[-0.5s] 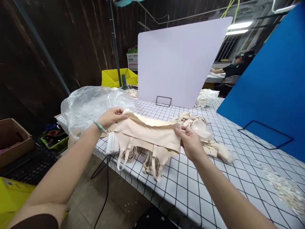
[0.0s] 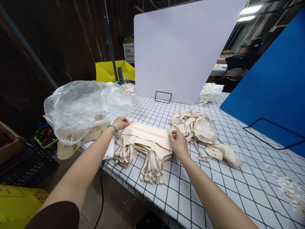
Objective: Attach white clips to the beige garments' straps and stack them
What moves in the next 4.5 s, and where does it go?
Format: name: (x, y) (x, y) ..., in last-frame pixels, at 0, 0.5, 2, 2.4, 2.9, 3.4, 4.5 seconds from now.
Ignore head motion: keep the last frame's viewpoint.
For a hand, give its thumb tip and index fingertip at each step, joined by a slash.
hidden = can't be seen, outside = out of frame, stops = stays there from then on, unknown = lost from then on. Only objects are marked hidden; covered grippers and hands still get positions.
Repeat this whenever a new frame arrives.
beige strapped garment: (147, 137) (146, 135) (154, 136) stops
beige strapped garment: (224, 153) (224, 153) (224, 153) (224, 153) (219, 164) (257, 220) (247, 219)
left hand: (132, 125)/(128, 124) (138, 130)/(137, 123) (156, 137)/(155, 131) (157, 139)/(155, 130) (217, 176)/(226, 159) (217, 172)/(231, 177) (210, 177)/(209, 172)
right hand: (170, 135)/(171, 133) (157, 136)/(159, 130) (158, 175)/(157, 172) (163, 182)/(163, 169) (249, 187)/(240, 181) outside outside

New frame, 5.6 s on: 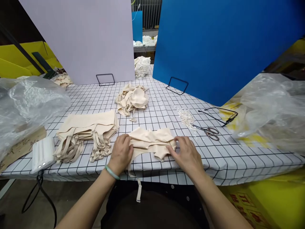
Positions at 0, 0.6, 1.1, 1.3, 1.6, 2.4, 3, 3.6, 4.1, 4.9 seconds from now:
beige strapped garment: (152, 141) (154, 141) (163, 141) (173, 160) (171, 199) (156, 136) (148, 132) (148, 136) (144, 134) (157, 135)
left hand: (131, 144)/(134, 139) (131, 142)/(134, 131) (155, 140)/(146, 128) (160, 149)/(163, 140) (122, 166)/(132, 161) (133, 128)/(139, 126) (130, 115)/(131, 116) (131, 128)/(134, 128) (121, 122)/(124, 119) (134, 142)/(133, 141)
right hand: (170, 145)/(172, 143) (174, 139)/(170, 135) (179, 137)/(181, 142) (187, 161)/(200, 182) unknown

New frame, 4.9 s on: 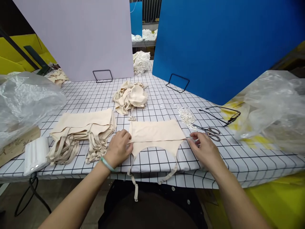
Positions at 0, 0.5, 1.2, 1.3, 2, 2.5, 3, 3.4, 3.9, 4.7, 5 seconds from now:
beige strapped garment: (156, 135) (149, 135) (149, 134) (148, 134) (148, 135) (148, 136) (145, 131) (146, 132) (146, 129) (146, 130) (146, 132)
left hand: (131, 144)/(131, 143) (121, 137)/(122, 139) (158, 150)/(163, 150) (167, 154)/(173, 156) (176, 163)/(179, 159) (175, 159)/(178, 161) (174, 141)/(171, 143) (160, 144)/(163, 144) (157, 136)/(158, 138) (157, 135)/(157, 138) (162, 131)/(167, 128)
right hand: (189, 139)/(189, 138) (181, 141)/(181, 133) (174, 162)/(180, 166) (175, 162)/(179, 167) (211, 201)/(198, 194) (213, 146)/(204, 145) (172, 140)/(172, 152) (170, 148)/(169, 155) (163, 139)/(161, 142) (160, 137)/(159, 141) (166, 140)/(168, 142)

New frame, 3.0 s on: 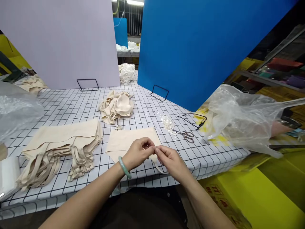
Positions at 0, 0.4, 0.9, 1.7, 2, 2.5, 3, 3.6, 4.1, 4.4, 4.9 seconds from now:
beige strapped garment: (131, 141) (133, 141) (133, 138) (133, 139) (133, 141) (135, 144) (139, 144) (133, 149) (127, 145) (129, 143) (130, 143)
left hand: (157, 149)/(154, 151) (146, 152)/(148, 151) (143, 144)/(144, 146) (143, 144)/(143, 146) (148, 139)/(152, 136) (153, 142)/(155, 133) (135, 135)/(139, 130) (118, 173)/(120, 176) (132, 157)/(134, 162) (132, 163)/(135, 167) (124, 153)/(126, 152)
right hand: (154, 149)/(155, 159) (154, 155)/(154, 162) (148, 147)/(147, 150) (146, 145)/(145, 149) (150, 148)/(153, 149) (167, 178)/(165, 176) (148, 167)/(147, 153) (134, 184)/(138, 197) (134, 149)/(135, 151) (132, 151)/(127, 157) (125, 153)/(125, 161)

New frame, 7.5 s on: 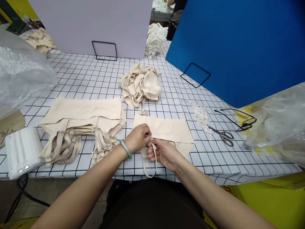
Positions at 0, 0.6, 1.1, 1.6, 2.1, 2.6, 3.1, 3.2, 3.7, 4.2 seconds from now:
beige strapped garment: (163, 132) (166, 136) (165, 135) (202, 142) hidden (81, 119) (84, 115) (83, 111) (75, 113) (75, 113)
beige strapped garment: hidden hidden hidden hidden hidden (149, 87) (149, 87) (149, 87) (147, 82) (186, 134)
left hand: (147, 136)/(151, 139) (145, 134)/(149, 125) (136, 123)/(135, 123) (141, 136)/(134, 131) unknown
right hand: (151, 140)/(149, 146) (170, 171)/(161, 162) (184, 124)/(185, 126) (226, 118)/(221, 110) (117, 89)/(124, 83) (112, 103)/(116, 103) (98, 113)/(103, 103) (98, 114)/(103, 103) (164, 76)/(164, 78) (282, 87)/(274, 84)

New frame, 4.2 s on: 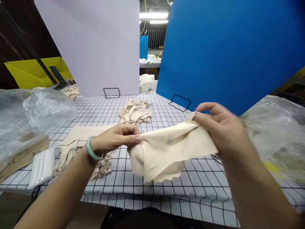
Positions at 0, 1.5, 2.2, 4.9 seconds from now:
beige strapped garment: (164, 149) (153, 171) (160, 157) (165, 205)
left hand: (144, 136)/(139, 141) (98, 156)/(97, 163) (159, 160)/(156, 153) outside
right hand: (186, 113)/(191, 111) (180, 165)/(183, 176) (175, 156)/(173, 156) outside

